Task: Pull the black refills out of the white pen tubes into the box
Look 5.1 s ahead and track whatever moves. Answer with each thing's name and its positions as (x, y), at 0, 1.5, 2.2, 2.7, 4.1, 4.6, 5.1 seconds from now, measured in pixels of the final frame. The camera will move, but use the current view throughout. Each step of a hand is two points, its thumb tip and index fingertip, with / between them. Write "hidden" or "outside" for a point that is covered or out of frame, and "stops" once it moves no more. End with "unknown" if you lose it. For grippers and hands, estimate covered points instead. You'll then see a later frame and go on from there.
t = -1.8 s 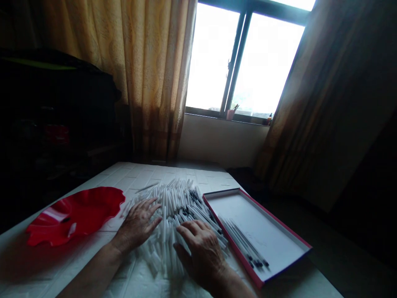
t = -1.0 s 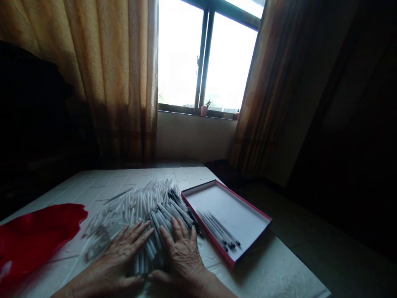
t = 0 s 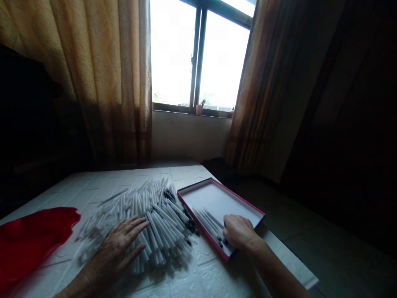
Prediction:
white pen tube: (215, 221) (149, 221) (150, 221) (150, 221) (152, 215) stops
left hand: (141, 244)/(149, 224) (136, 227)/(135, 227) (137, 229)/(136, 234) (136, 228)/(134, 233) (132, 226)/(134, 224) stops
right hand: (230, 229)/(225, 228) (160, 212)/(161, 217) (162, 212)/(162, 212) (162, 211)/(163, 211) (170, 204)/(171, 207) stops

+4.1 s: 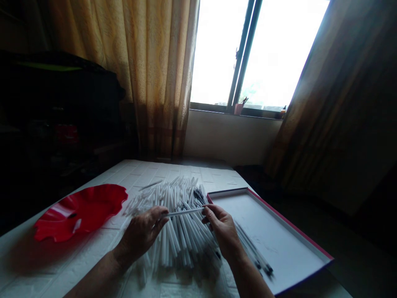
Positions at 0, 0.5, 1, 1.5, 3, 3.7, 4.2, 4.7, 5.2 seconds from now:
black pen refill: hidden hidden hidden hidden hidden hidden (193, 215) (226, 199) (222, 202)
left hand: (166, 217)/(168, 215) (166, 216)/(168, 215) (166, 217)/(168, 215) (167, 218)/(169, 215) (167, 217)/(169, 221) (168, 221)/(171, 222) (168, 221)/(171, 223) (164, 214)/(165, 215) (164, 215)/(166, 215)
right hand: (203, 206)/(202, 208) (205, 205)/(204, 209) (203, 206)/(204, 210) (204, 205)/(203, 210) (215, 205)/(213, 204) (214, 212)/(209, 210) (208, 210)/(207, 213) (235, 200)/(235, 202) (225, 204)/(224, 205)

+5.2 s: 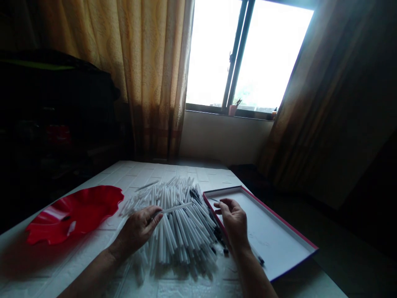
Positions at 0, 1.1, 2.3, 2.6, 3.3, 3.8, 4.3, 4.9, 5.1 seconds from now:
white pen tube: (174, 208) (177, 213) (176, 211) (175, 209) (177, 215) (179, 216) (170, 224) (180, 211) (181, 211)
black pen refill: (216, 200) (233, 223) hidden hidden hidden hidden hidden hidden hidden
left hand: (161, 214)/(162, 215) (162, 217)/(164, 216) (162, 215)/(162, 216) (161, 215)/(162, 214) (164, 221)/(167, 219) (169, 223)/(163, 235) (159, 220)/(146, 240) (166, 219)/(162, 226) (167, 217)/(154, 233)
right hand: (219, 202)/(218, 203) (236, 215)/(237, 217) (207, 199)/(210, 203) (193, 198)/(192, 205) (192, 203)/(190, 210) (192, 207)/(191, 213) (186, 219)/(181, 222) (193, 200)/(190, 208) (194, 201)/(190, 207)

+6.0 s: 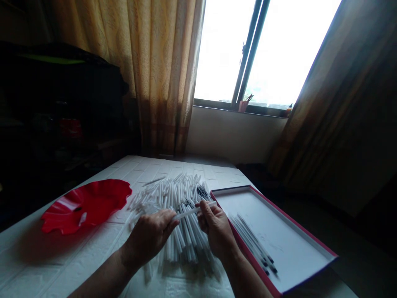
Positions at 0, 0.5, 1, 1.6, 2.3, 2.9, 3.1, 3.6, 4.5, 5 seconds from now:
white pen tube: (193, 211) (240, 194) hidden hidden hidden hidden hidden hidden hidden hidden
white pen tube: hidden hidden hidden hidden hidden (250, 231) (249, 211) (184, 213) stops
left hand: (177, 221)/(175, 225) (167, 206)/(161, 227) (158, 211)/(160, 209) (155, 209)/(157, 212) (160, 207)/(159, 209) (161, 207)/(160, 209) (162, 207)/(160, 209) (170, 220)/(172, 218) (172, 219)/(169, 222) (169, 217)/(169, 213)
right hand: (203, 201)/(197, 209) (229, 193)/(221, 200) (199, 208)/(195, 204) (197, 219)/(195, 207) (253, 225)/(248, 225) (254, 238)/(257, 233) (257, 224)/(256, 223) (192, 216)/(190, 209) (201, 212)/(199, 215) (205, 208)/(203, 214)

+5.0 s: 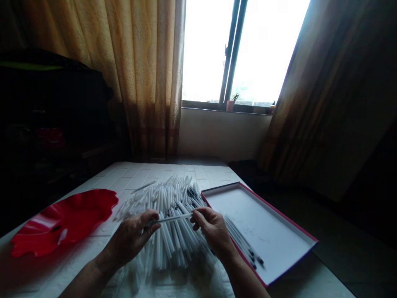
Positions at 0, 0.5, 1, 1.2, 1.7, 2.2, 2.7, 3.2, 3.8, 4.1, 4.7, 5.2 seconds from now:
left hand: (157, 223)/(158, 219) (157, 222)/(157, 223) (155, 218)/(156, 221) (156, 219)/(156, 214) (156, 219)/(158, 214) (156, 218)/(159, 219) (158, 220)/(160, 219) (158, 219)/(156, 232) (158, 219)/(152, 234) (158, 222)/(153, 236) (154, 217)/(153, 226) (154, 216)/(155, 221)
right hand: (191, 210)/(192, 216) (192, 211)/(192, 215) (195, 208)/(194, 214) (196, 207)/(195, 214) (196, 207)/(196, 213) (196, 207)/(196, 213) (196, 208)/(195, 211) (198, 209)/(198, 208) (214, 209)/(211, 210) (201, 210)/(198, 211) (208, 202)/(210, 207) (209, 200)/(210, 198)

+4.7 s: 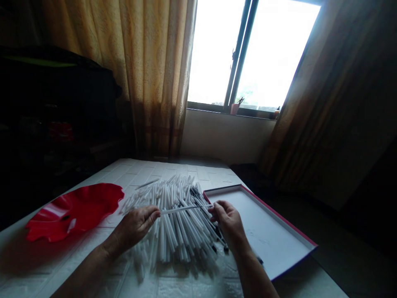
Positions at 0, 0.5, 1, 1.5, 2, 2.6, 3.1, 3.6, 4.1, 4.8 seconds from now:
white pen tube: (174, 210) (173, 210) (168, 204) (179, 210) (183, 219) (196, 206) hidden hidden hidden hidden
black pen refill: (194, 207) (195, 207) (211, 207) hidden hidden hidden hidden hidden hidden hidden
white pen tube: hidden hidden hidden hidden hidden hidden hidden hidden (236, 232) (243, 215)
left hand: (159, 212)/(156, 221) (159, 211)/(159, 216) (154, 207)/(154, 208) (160, 214)/(162, 213) (172, 225)/(164, 236) (160, 204)/(158, 214) (151, 212)/(152, 212) (156, 218)/(147, 227) (156, 214)/(148, 224) (157, 213)/(150, 222)
right hand: (212, 201)/(213, 207) (212, 199)/(212, 198) (213, 211)/(208, 212) (203, 205)/(200, 206) (194, 209)/(190, 216) (201, 207)/(197, 205) (204, 215)/(199, 212) (205, 215)/(199, 213) (249, 229)/(243, 230) (258, 216)/(256, 218)

